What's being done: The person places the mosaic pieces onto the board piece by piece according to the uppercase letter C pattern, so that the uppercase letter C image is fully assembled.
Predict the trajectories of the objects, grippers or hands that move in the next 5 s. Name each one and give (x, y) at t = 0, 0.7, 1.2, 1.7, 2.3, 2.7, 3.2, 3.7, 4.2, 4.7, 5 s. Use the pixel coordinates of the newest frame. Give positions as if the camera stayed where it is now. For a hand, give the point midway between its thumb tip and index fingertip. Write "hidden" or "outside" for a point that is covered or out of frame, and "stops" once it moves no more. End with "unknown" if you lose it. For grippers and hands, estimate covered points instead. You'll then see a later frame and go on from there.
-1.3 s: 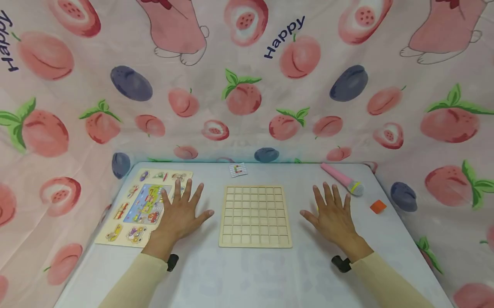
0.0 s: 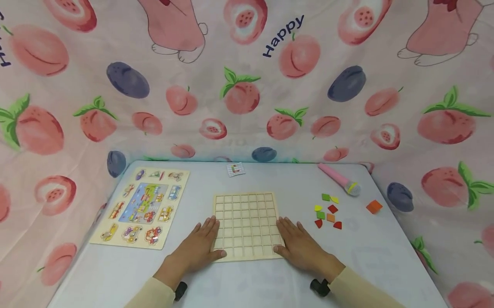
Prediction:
yellow quarter-circle mosaic piece: (318, 208) (318, 208) (318, 208) (318, 208) (306, 206) (302, 206) (299, 207) (297, 206) (297, 205) (288, 198) (271, 197)
right hand: (277, 234) (278, 239) (281, 236) (317, 206) (311, 205) (302, 206) (302, 205) (300, 204) (299, 204) (291, 197) (274, 195)

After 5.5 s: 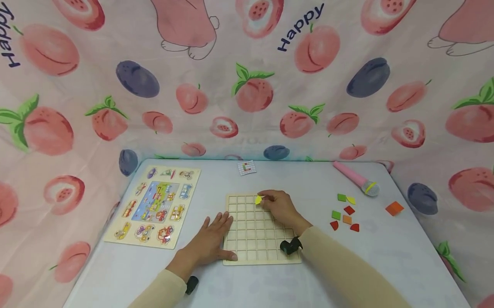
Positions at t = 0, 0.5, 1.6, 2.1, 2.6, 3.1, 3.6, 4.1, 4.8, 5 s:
yellow quarter-circle mosaic piece: (259, 200) (251, 204) stops
right hand: (261, 197) (253, 202) (253, 206) (253, 207) (255, 200) (279, 194) (327, 200) (343, 210) (349, 209) (350, 208)

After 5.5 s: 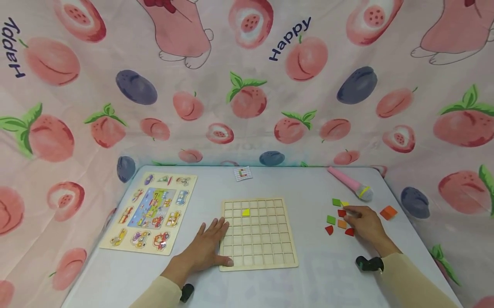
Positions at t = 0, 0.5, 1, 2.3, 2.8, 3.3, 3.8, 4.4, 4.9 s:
red square mosaic piece: (341, 213) (340, 215) (339, 213) (326, 198) (301, 193) (275, 197) (260, 203) (256, 209) (256, 209)
right hand: (345, 213) (346, 213) (343, 213) (330, 197) (305, 193) (278, 197) (263, 203) (259, 207) (258, 207)

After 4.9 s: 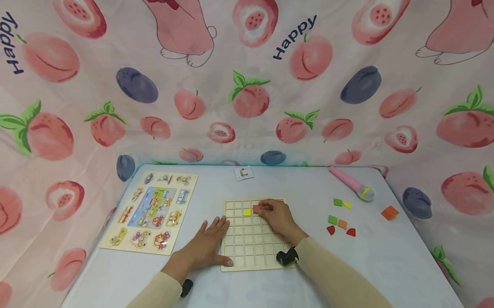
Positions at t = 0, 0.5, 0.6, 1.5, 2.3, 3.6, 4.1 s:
right hand: (260, 207) (258, 211) (258, 210) (259, 211) (261, 207) (346, 202) (347, 205)

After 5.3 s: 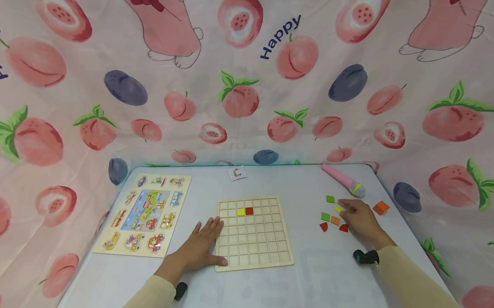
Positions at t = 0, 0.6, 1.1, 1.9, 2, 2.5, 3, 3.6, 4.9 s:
yellow triangle mosaic piece: (339, 209) (337, 209) (337, 206) (317, 195) (313, 194) (282, 196) (261, 204) (258, 209) (257, 210)
right hand: (340, 208) (338, 210) (338, 205) (319, 195) (314, 194) (283, 195) (261, 204) (258, 209) (259, 210)

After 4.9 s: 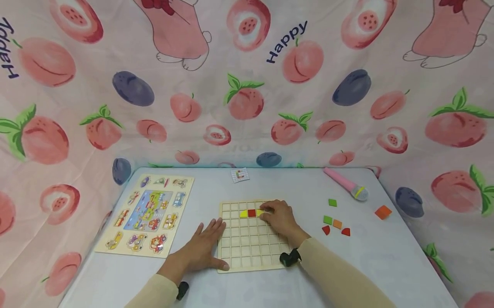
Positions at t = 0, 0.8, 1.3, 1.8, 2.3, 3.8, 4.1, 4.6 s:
green square mosaic piece: (333, 202) (333, 202) (333, 202) (333, 202) (332, 202) (324, 198) (314, 196) (300, 197)
right hand: (261, 212) (280, 204) (320, 199) (338, 201) (337, 202) (328, 197) (319, 195) (303, 197)

